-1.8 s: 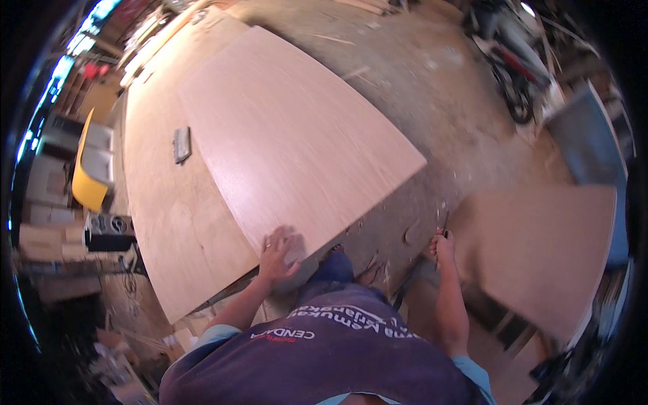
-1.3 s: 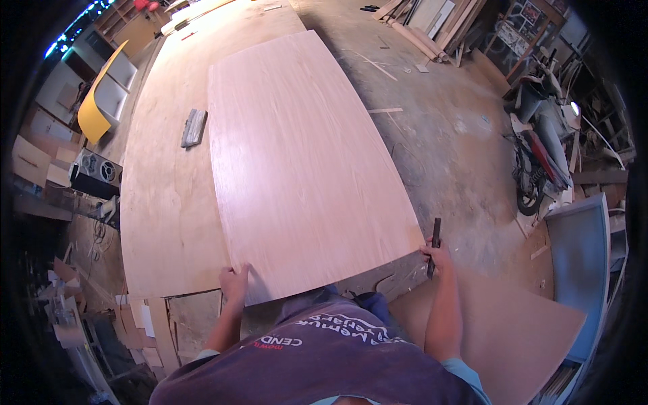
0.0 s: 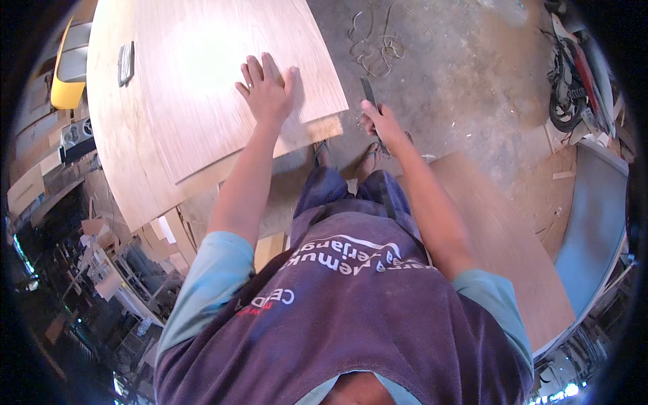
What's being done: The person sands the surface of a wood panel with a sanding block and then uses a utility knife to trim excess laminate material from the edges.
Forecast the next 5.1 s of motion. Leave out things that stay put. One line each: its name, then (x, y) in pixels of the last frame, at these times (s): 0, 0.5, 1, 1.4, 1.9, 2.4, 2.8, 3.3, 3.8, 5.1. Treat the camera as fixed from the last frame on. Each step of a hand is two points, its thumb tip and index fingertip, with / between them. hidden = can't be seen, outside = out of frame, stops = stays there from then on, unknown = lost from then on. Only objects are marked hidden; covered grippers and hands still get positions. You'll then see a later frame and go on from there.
light wood-grain laminated panel: (223, 56) (240, 63) stops
flat dark metal trimming blade: (374, 111) (351, 134) (351, 134) (356, 135) (347, 138) (350, 132) (351, 129) (350, 118) (359, 130) (343, 101)
right hand: (361, 106)/(361, 114) (348, 133)/(352, 112) (351, 129)/(348, 113) (353, 130)/(351, 115) (347, 133)/(350, 117) (349, 131)/(349, 111) (351, 128)/(350, 109) (349, 115)/(346, 105) (354, 129)/(352, 114) (341, 98)/(336, 99)

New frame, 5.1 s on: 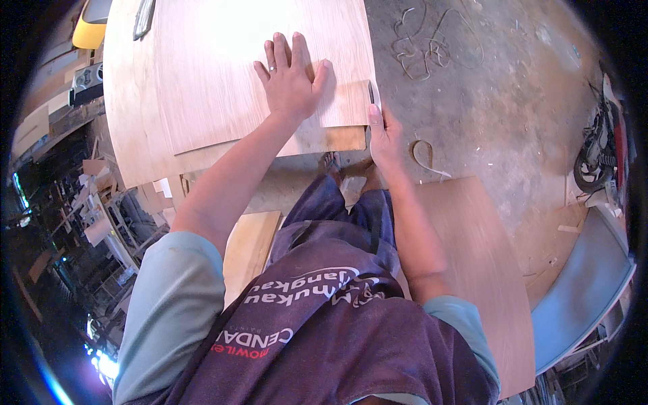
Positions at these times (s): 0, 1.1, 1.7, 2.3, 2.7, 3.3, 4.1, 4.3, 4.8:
flat dark metal trimming blade: (375, 109) (367, 19) outside outside outside outside outside outside outside
left hand: (327, 64)/(296, 34) (326, 71)/(296, 39) (332, 79)/(299, 46) (333, 89)/(299, 52) (333, 87)/(299, 52) (337, 88)/(304, 56) outside outside outside
right hand: (373, 107)/(367, 104) (361, 4)/(357, 4) outside outside outside outside outside unknown

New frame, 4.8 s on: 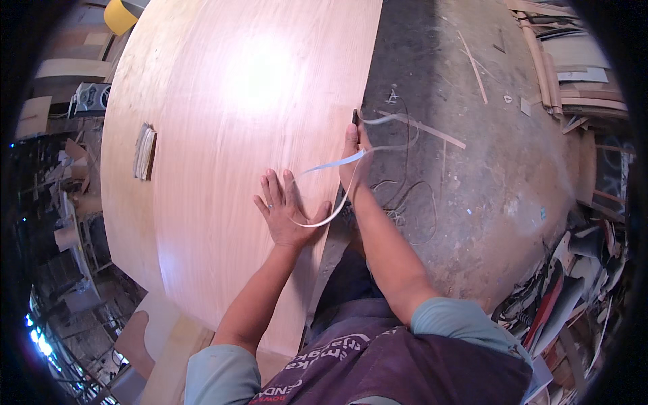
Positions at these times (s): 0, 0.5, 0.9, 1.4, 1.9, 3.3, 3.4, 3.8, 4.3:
light wood-grain laminated panel: (255, 142) (255, 142) (255, 142) (255, 142) (255, 142) (255, 142) (255, 142) (255, 142) (234, 137)
flat dark metal trimming blade: (354, 134) (355, 120) (356, 118) (369, 100) (384, 60) (448, 137) (437, 171) (467, 186) (420, 36)
right hand: (351, 126)/(352, 117) (352, 111)/(354, 102) (353, 113)/(352, 107) (364, 87)/(363, 82) (377, 45)/(371, 45) (428, 136)/(437, 123) (427, 170)/(434, 159) (448, 172)/(458, 165) (402, 14)/(403, 19)

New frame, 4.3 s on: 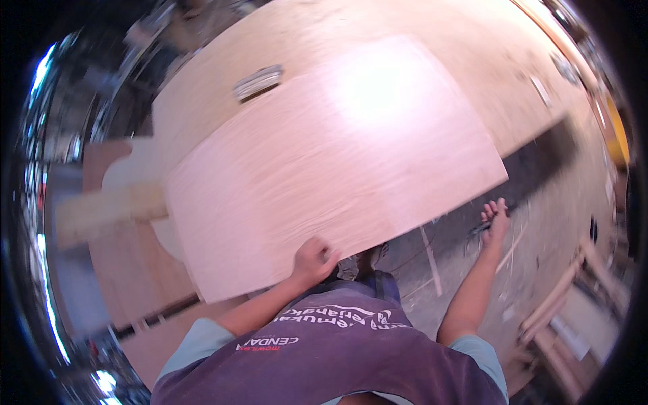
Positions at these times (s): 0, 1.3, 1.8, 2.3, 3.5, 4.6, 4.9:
light wood-grain laminated panel: (329, 167) (293, 232) (312, 271) (360, 309) (366, 226) (278, 239) (267, 226)
flat dark metal trimming blade: (490, 222) (458, 357) outside outside (315, 355) (284, 368) (274, 355)
left hand: (338, 256)/(328, 253) (216, 284)/(229, 285) (227, 284)/(238, 293) (281, 221)/(285, 232) (273, 292)/(278, 291) (195, 267)/(196, 272) (179, 240)/(174, 233)
right hand: (498, 199)/(495, 200) (471, 346)/(469, 343) outside outside (321, 345)/(323, 343) (293, 365)/(296, 361) (282, 352)/(284, 348)

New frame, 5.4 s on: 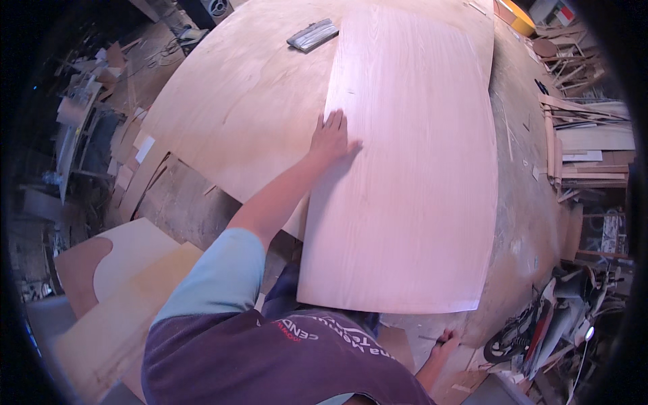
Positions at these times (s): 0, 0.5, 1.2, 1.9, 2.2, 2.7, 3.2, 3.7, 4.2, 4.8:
light wood-grain laminated panel: (410, 157) (405, 143) (383, 130) (377, 109) (390, 127) (393, 168) (382, 197) (388, 200) (382, 207) (382, 207)
flat dark metal trimming blade: (441, 340) (370, 382) (392, 347) (311, 372) (307, 371) (327, 345) (297, 303) (287, 292) stops
left hand: (358, 142)/(341, 114) (366, 99)/(345, 69) (353, 157)/(342, 121) (343, 181)/(349, 142) (364, 111)/(351, 80) (357, 93)/(339, 63) (366, 213)/(385, 176) (370, 227)/(391, 194) stops
right hand: (457, 330)/(453, 330) (385, 375)/(381, 378) (404, 333)/(402, 333) (325, 364)/(316, 359) (326, 368)/(320, 361) (347, 342)/(339, 340) (310, 298)/(309, 294) (306, 304)/(302, 287) (288, 286)/(304, 290) (291, 287)/(305, 289)

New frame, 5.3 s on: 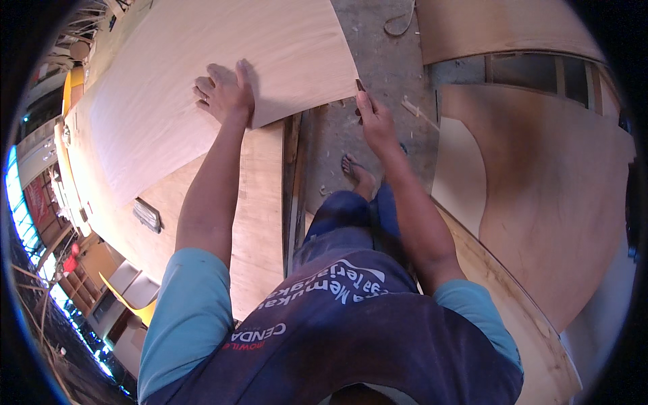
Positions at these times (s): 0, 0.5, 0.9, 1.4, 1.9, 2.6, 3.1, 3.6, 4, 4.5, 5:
flat dark metal trimming blade: (362, 103) (373, 122) (370, 107) (364, 98) (356, 83) (365, 106) (352, 66) (342, 43) (325, 2) outside outside
right hand: (359, 96)/(357, 87) (371, 124)/(366, 106) (367, 108)/(364, 90) (360, 99)/(360, 84) (353, 80)/(351, 68) (363, 107)/(360, 92) (348, 64)/(344, 53) (336, 35)/(334, 28) outside outside outside

